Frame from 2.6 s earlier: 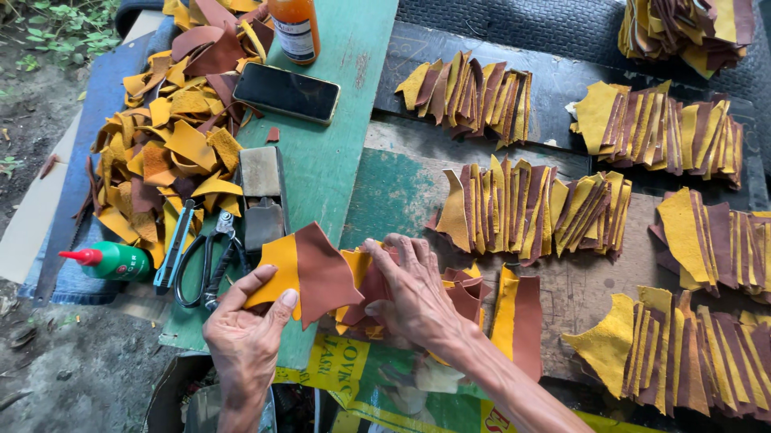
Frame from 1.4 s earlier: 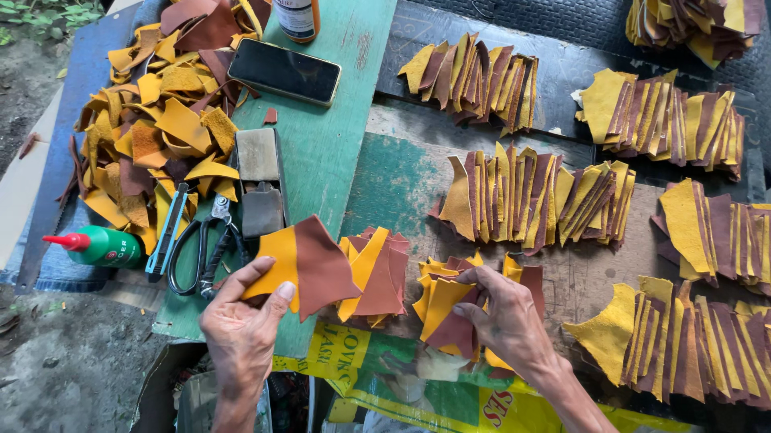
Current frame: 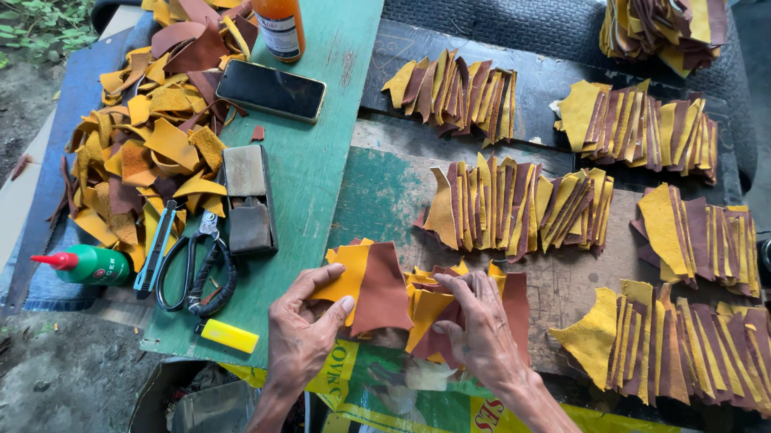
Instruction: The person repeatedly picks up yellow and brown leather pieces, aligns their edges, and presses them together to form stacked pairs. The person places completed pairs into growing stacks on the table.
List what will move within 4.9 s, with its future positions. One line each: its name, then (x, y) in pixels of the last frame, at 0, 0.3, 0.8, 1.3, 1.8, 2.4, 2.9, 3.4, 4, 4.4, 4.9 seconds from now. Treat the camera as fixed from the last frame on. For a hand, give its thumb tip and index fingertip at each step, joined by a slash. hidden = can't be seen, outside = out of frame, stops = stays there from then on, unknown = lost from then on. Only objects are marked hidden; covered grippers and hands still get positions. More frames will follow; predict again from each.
wide yellow and brown leather panel: (364, 286) (348, 282) (252, 263) (292, 276) (374, 281) (443, 317) (443, 317) (438, 321) (408, 213) (382, 184) (383, 189)
diagonally split yellow and brown leather panel: (434, 325) (432, 321) (370, 300) (358, 280) stops
curved yellow and brown leather panel: hidden hidden (430, 322) (437, 312) (549, 265) (503, 298) (351, 288) (353, 292) (387, 166) (370, 142) hidden
left hand: (349, 300)/(341, 268) (331, 295)/(320, 265) (242, 291)/(212, 260) (276, 296)/(259, 266) (357, 299)/(348, 268) (408, 324)/(403, 295) (332, 278)/(317, 244) (336, 276)/(333, 272) (365, 196)/(382, 197) (366, 177)/(365, 168) (370, 188)/(353, 144)
right hand: (441, 331)/(437, 273) (446, 326)/(443, 267) (392, 279)/(385, 247) (450, 287)/(449, 268) (591, 257)/(600, 239) (532, 279)/(540, 252) (459, 318)/(455, 278) (456, 321)/(463, 284) (426, 186)/(429, 163) (452, 226)/(460, 195) (454, 322)/(465, 269)

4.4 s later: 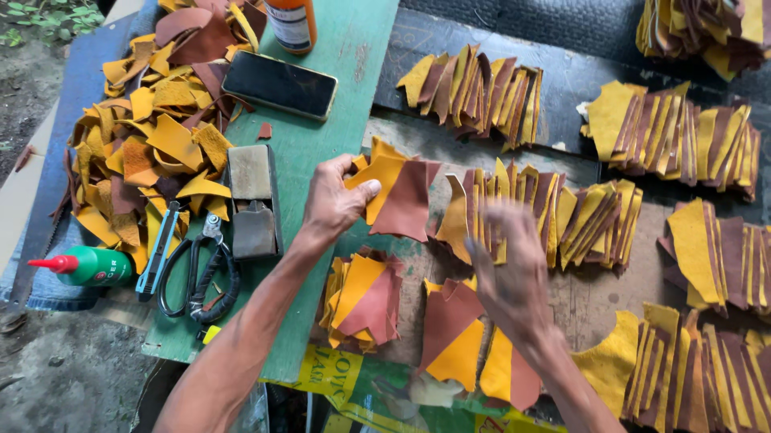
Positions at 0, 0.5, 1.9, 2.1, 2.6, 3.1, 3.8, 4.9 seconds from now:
brown leather panel with yellow triangle: (452, 334) (453, 333) (384, 196) stops
long brown and yellow leather panel: hidden hidden (496, 331) (462, 336) (454, 345) stops
tapered yellow leather strip: (453, 220) (453, 220) (453, 220) (453, 220) (453, 220) (454, 197) (462, 138) (469, 365)
tapered brown leather strip: hidden hidden hidden hidden hidden hidden (476, 122) (488, 376)
left hand: (378, 183)/(377, 173) (382, 192)/(366, 144) (392, 281)/(383, 233) (408, 326)/(416, 274) (410, 334)/(412, 273) (465, 265)/(471, 218) (438, 142)/(452, 104) (475, 345)/(492, 340)
right hand: (470, 244)/(482, 212) (467, 341)/(481, 286) (514, 307)/(522, 276) (462, 315)/(467, 284) (494, 281)/(494, 265) (498, 229)/(486, 195) (475, 243)/(471, 222) (485, 370)/(484, 331)

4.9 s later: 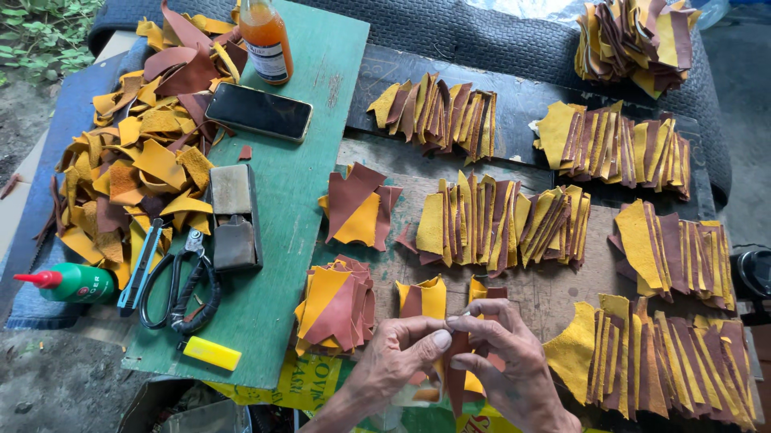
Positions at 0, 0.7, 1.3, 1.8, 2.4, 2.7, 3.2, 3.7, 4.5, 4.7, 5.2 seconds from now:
tapered yellow leather strip: (438, 355) (435, 347) (396, 263) (439, 268) (451, 265) (454, 262) (453, 259) (455, 258) (459, 263) (457, 260) (454, 258)
tapered brown leather strip: (457, 364) (464, 368) (527, 273) (473, 281) (471, 282) (475, 279) stops
left hand: (443, 335)/(459, 332) (447, 375)/(459, 329) (406, 295)/(402, 267) (432, 310)/(445, 259) (440, 313)/(457, 256) (440, 312)/(456, 250) (446, 316)/(457, 245) (448, 318)/(459, 246) (453, 314)/(466, 256) (445, 312)/(460, 260) (449, 311)/(456, 253)
right hand: (455, 361)/(451, 323) (466, 356)/(466, 294) (521, 317)/(534, 291) (474, 310)/(472, 282) (475, 308)/(471, 281) (469, 316)/(473, 278) (469, 315)/(477, 276) (467, 317)/(475, 275) (466, 317)/(488, 266) (467, 318)/(471, 281) (466, 320)/(477, 279)

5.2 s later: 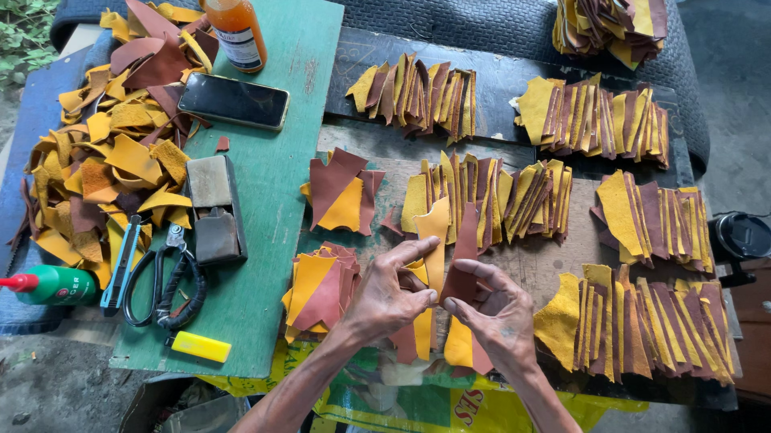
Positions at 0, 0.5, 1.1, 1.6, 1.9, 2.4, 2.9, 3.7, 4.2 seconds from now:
tapered yellow leather strip: (432, 243) (429, 246) (428, 250) (432, 253) (426, 254) (428, 254) (432, 264) (437, 272) (433, 277)
tapered brown leather strip: (461, 261) (461, 264) (461, 267) (459, 268) (459, 272) (457, 274) (455, 280) (456, 290) (453, 295)
left hand: (430, 296)/(435, 239) (431, 292)/(427, 239) (435, 293)/(425, 241) (432, 296)/(429, 247) (433, 292)/(427, 249) (432, 296)/(428, 252) (433, 295)/(432, 265) stops
right hand: (449, 304)/(459, 264) (451, 305)/(458, 268) (449, 304)/(458, 268) (448, 307)/(456, 271) (450, 302)/(458, 270) (448, 305)/(454, 273) stops

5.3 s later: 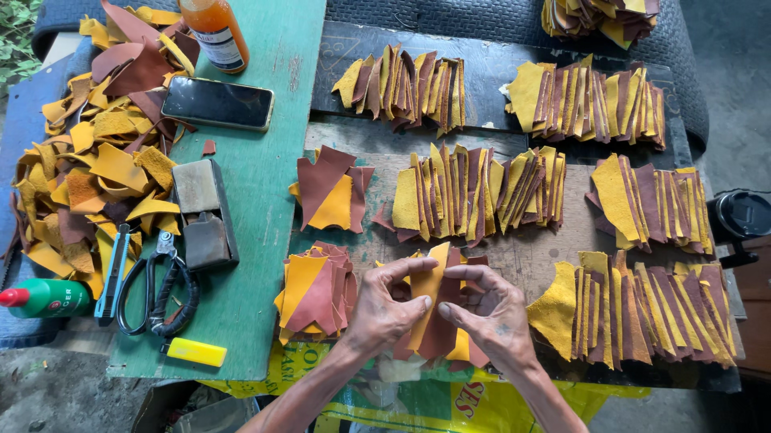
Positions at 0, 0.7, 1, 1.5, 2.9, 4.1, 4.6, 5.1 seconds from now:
tapered yellow leather strip: (425, 289) (422, 293) (423, 293) (421, 295) (420, 315) (421, 323) (420, 327) (420, 318)
tapered brown leather strip: (443, 303) (440, 305) (438, 307) (436, 310) (440, 326) (437, 328) (437, 332) (437, 325)
left hand: (428, 299)/(433, 264) (431, 294)/(431, 265) (435, 295)/(432, 267) (429, 296)/(433, 269) (429, 297)/(436, 273) (433, 299)/(440, 277) (432, 298)/(434, 271) (433, 283)/(430, 270)
right hand: (444, 306)/(449, 275) (443, 304)/(448, 278) (444, 304)/(448, 277) (449, 303)/(450, 278) (448, 302)/(449, 277) (453, 305)/(451, 282) (449, 303)/(452, 281) (451, 291)/(450, 277)

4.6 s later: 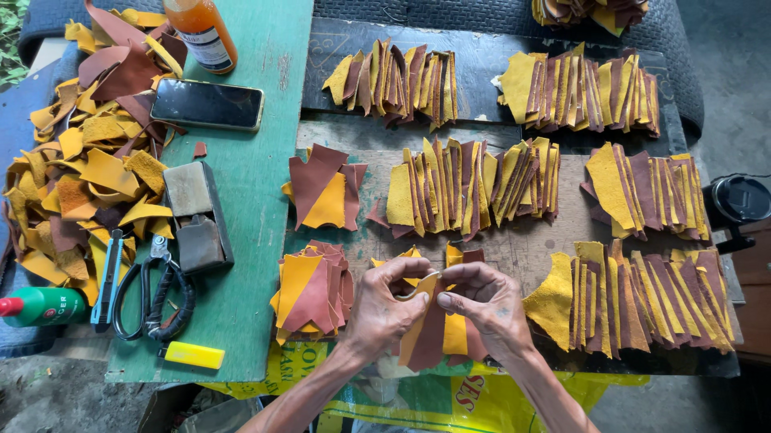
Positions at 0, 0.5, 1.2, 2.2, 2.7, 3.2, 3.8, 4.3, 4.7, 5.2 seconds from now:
left hand: (425, 293)/(427, 266) (426, 278)/(423, 265) (428, 276)/(426, 262) (427, 278)/(422, 255) (429, 283)/(424, 259) (429, 286)/(427, 261) (425, 279)/(421, 254) (425, 282)/(424, 254) (426, 280)/(421, 253) (421, 286)/(423, 259)
right hand: (443, 297)/(445, 275) (445, 285)/(443, 271) (446, 284)/(444, 271) (442, 288)/(445, 259) (441, 288)/(449, 256) (439, 291)/(444, 257) (437, 283)/(448, 242) (443, 285)/(446, 247) (438, 284)/(450, 245) (433, 293)/(443, 249)

